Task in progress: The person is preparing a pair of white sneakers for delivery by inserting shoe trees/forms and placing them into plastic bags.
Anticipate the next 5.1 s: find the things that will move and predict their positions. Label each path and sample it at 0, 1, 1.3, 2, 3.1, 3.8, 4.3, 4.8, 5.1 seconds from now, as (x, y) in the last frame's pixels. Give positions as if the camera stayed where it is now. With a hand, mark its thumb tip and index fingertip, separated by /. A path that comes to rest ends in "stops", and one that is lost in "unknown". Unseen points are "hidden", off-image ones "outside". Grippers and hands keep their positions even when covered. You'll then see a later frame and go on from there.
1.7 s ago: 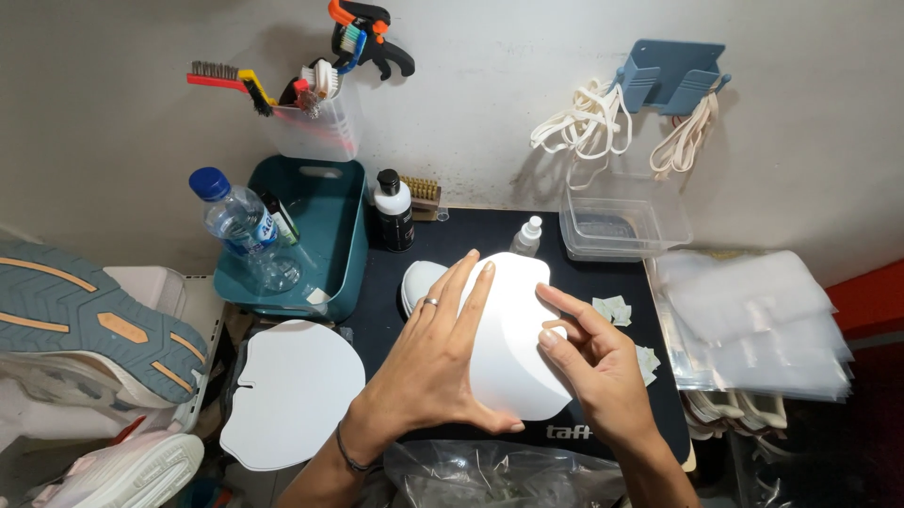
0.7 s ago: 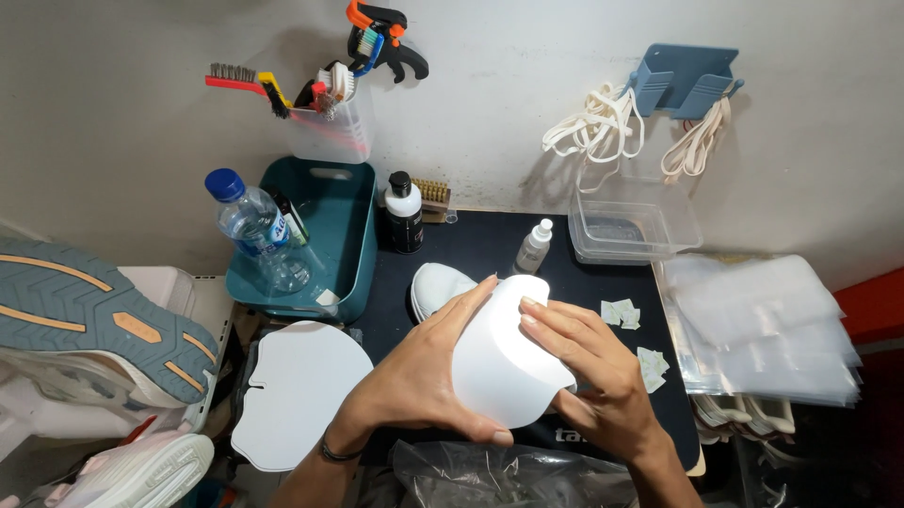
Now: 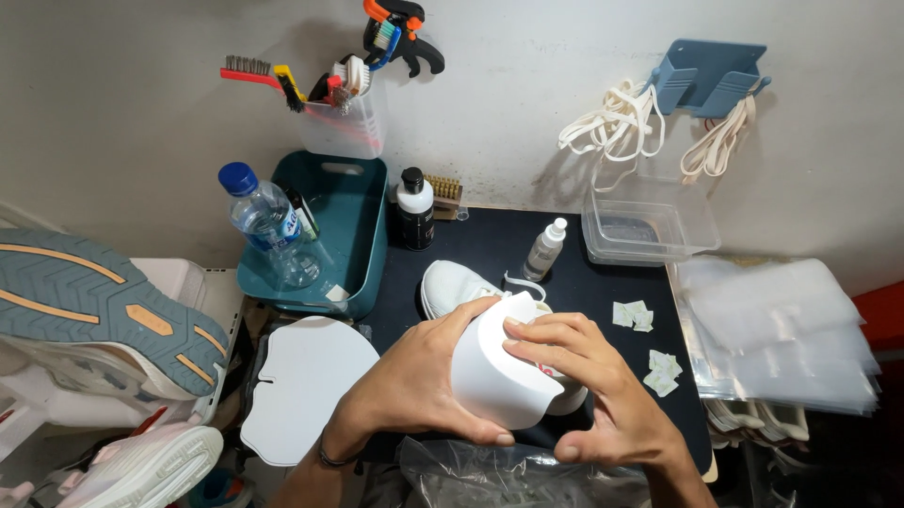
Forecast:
white cardboard shoe form: (501, 363) (519, 376) (518, 374) (521, 363) (499, 307) (485, 307) (496, 291) (496, 289) (501, 296)
left hand: (507, 444)/(501, 297) (524, 454)/(525, 322) (506, 416)/(514, 338) (495, 376)/(499, 313) (430, 296)/(424, 276) (436, 291)/(430, 283) (429, 296)/(421, 279) (512, 333)/(489, 277) (506, 332)/(513, 307)
right hand: (562, 455)/(508, 348) (529, 405)/(533, 369) (526, 416)/(533, 302) (535, 407)/(541, 327) (498, 347)/(526, 280) (483, 348)/(512, 282) (495, 331)/(530, 261) (496, 364)/(540, 272) (558, 324)/(555, 279)

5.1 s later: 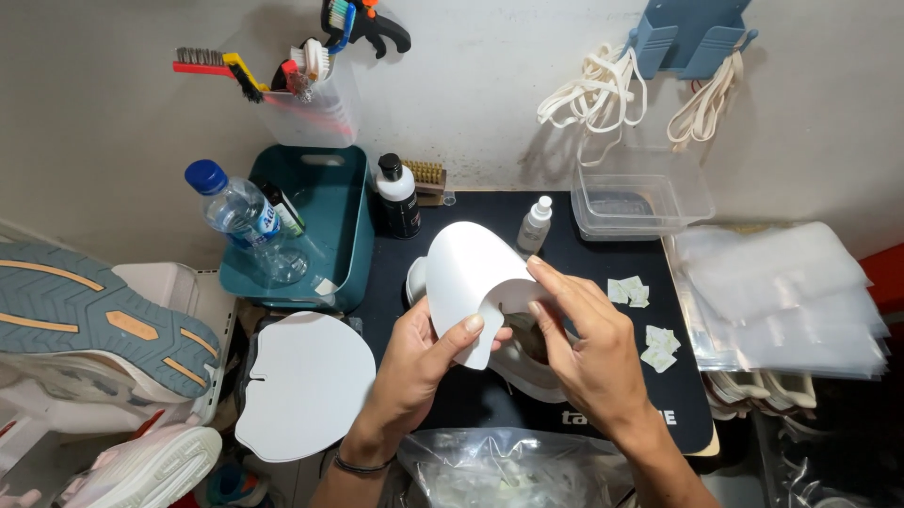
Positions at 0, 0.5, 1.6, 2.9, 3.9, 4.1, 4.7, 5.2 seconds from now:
white cardboard shoe form: (477, 282) (481, 287) (532, 279) (598, 308) (529, 341) (513, 347) stops
white lace-up sneaker: (516, 350) (516, 350) (516, 350) (493, 323) (492, 341) (490, 339) (495, 333) (498, 331)
left hand: (482, 319)/(492, 293) (484, 322)/(493, 295) (521, 314)/(535, 336) (478, 294)/(473, 293) (506, 309)/(491, 312) (512, 310)/(498, 313) (507, 369)/(449, 302) (509, 380)/(472, 358)
right hand: (539, 308)/(531, 262) (528, 314)/(533, 274) (543, 331)/(567, 260) (609, 358)/(632, 281) (514, 386)/(519, 317) (480, 387)/(528, 295) (538, 352)/(555, 352) (535, 351)/(545, 365)

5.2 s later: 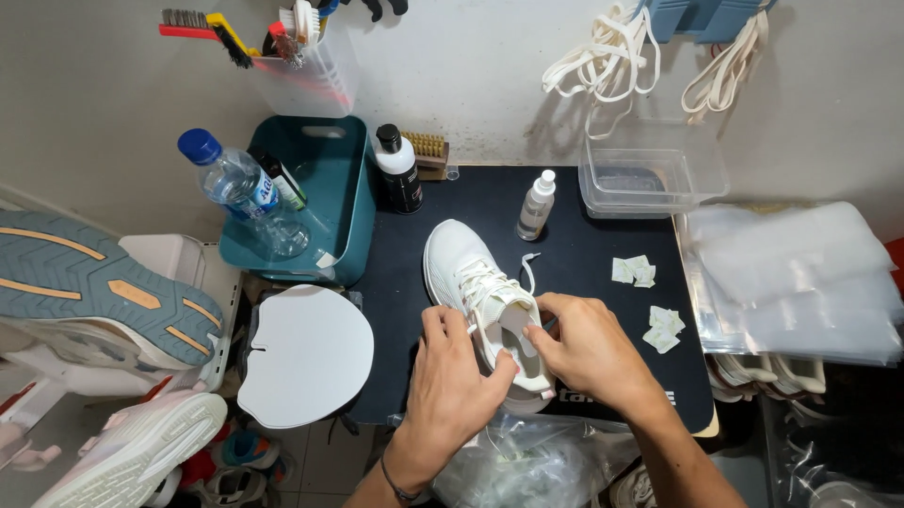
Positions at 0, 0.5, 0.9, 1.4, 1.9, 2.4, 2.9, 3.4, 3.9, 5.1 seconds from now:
left hand: (504, 356)/(468, 333) (485, 329)/(466, 332) (472, 333)/(466, 337) (474, 330)/(457, 326) (468, 338)/(459, 329) (464, 334)/(454, 329) (462, 327)/(453, 325) (459, 327)/(452, 316) (455, 321)/(447, 306) (461, 310)/(449, 293)
right hand: (531, 328)/(541, 341) (518, 333)/(534, 339) (519, 321)/(537, 336) (521, 322)/(533, 328) (522, 337)/(528, 344) (518, 333)/(526, 354) (519, 323)/(527, 342) (514, 321)/(524, 334) (511, 311)/(519, 325) (503, 310)/(517, 316)

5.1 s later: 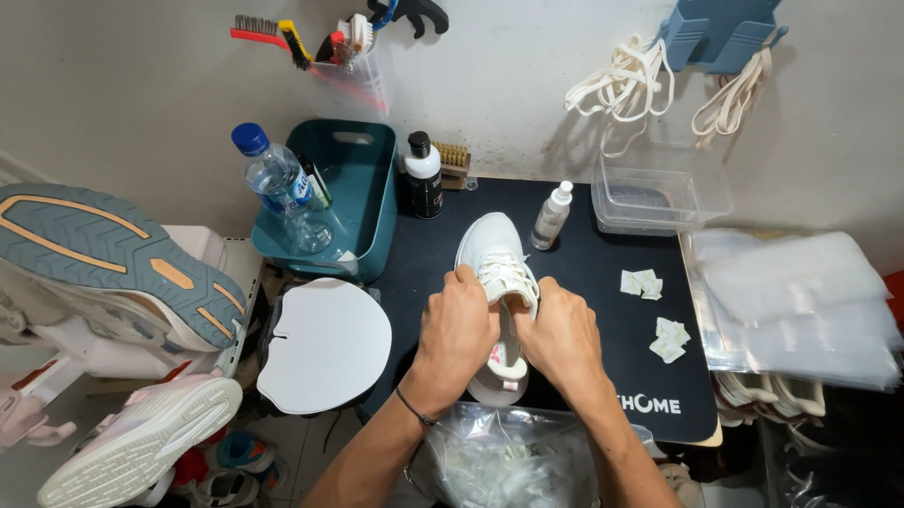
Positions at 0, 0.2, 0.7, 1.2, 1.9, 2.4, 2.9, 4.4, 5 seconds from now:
left hand: (480, 305)/(468, 288) (475, 305)/(474, 290) (479, 306)/(469, 273) (476, 309)/(499, 274) (505, 286)/(523, 293) (484, 316)/(463, 288) (470, 325)/(460, 316) (471, 306)/(465, 294) (475, 301)/(463, 275)
right hand: (522, 306)/(533, 313) (522, 300)/(528, 298) (517, 300)/(529, 288) (518, 299)/(511, 299) (525, 302)/(532, 294) (517, 312)/(528, 311) (525, 310)/(532, 315) (522, 304)/(535, 298) (526, 300)/(534, 302)

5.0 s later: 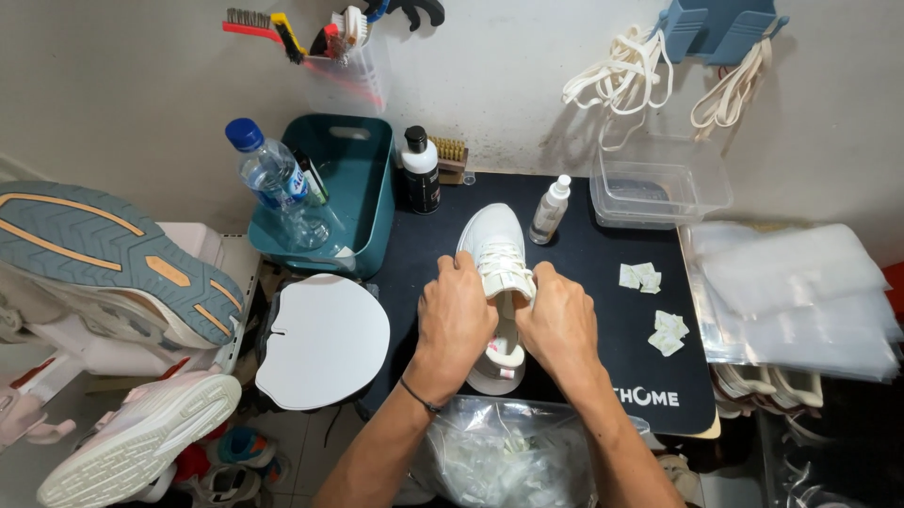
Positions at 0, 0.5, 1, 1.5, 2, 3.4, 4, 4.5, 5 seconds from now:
bunch of small silica gel packets: (640, 278) (640, 278) (640, 278) (640, 278) (640, 278) (640, 278) (640, 278) (643, 273) (589, 286)
left hand: (474, 296)/(462, 270) (496, 320)/(463, 273) (499, 245)/(511, 236) (475, 224)/(472, 227) (477, 316)/(466, 296) (465, 314)/(458, 299) (485, 296)/(464, 311) (483, 274)/(473, 278) (472, 271)/(469, 277)
right hand: (525, 296)/(533, 297) (509, 314)/(529, 280) (527, 313)/(516, 256) (523, 303)/(521, 263) (521, 304)/(537, 305) (517, 307)/(527, 312) (519, 282)/(524, 276) (658, 282)/(643, 261) (625, 293)/(614, 279)

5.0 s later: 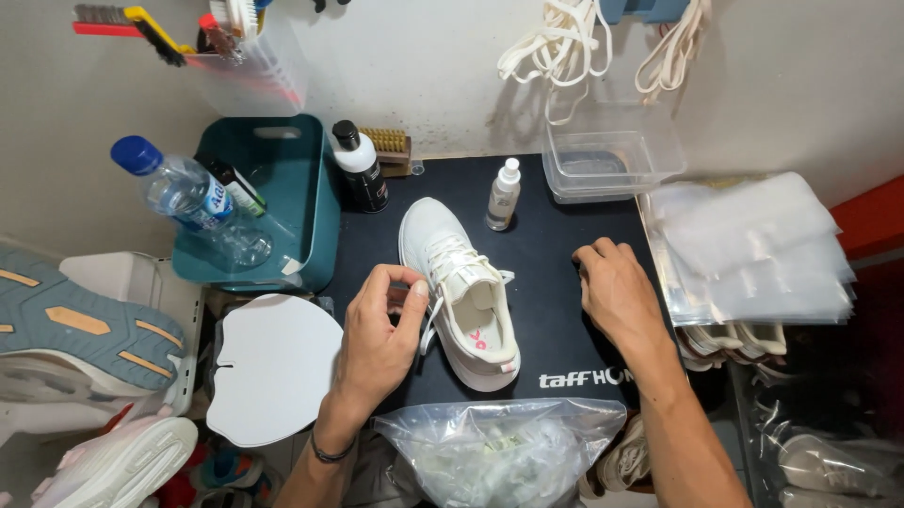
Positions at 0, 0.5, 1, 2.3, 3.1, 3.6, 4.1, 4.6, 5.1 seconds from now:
bunch of small silica gel packets: (548, 279) (468, 313) hidden hidden hidden hidden hidden hidden hidden
left hand: (419, 284)/(419, 288) (422, 284)/(424, 282) (439, 304)/(428, 287) (468, 293)/(478, 279) (465, 303)/(468, 257) (452, 298)/(470, 260) (399, 308)/(411, 274) (419, 334)/(420, 332) (424, 296)/(434, 278)
right hand: (588, 275)/(576, 262) (485, 319)/(480, 295) (483, 290)/(475, 260) (463, 322)/(485, 339) (481, 299)/(490, 274) (486, 285)/(498, 288) (485, 295)/(480, 269) (457, 324)/(482, 333) (428, 336)/(431, 340)

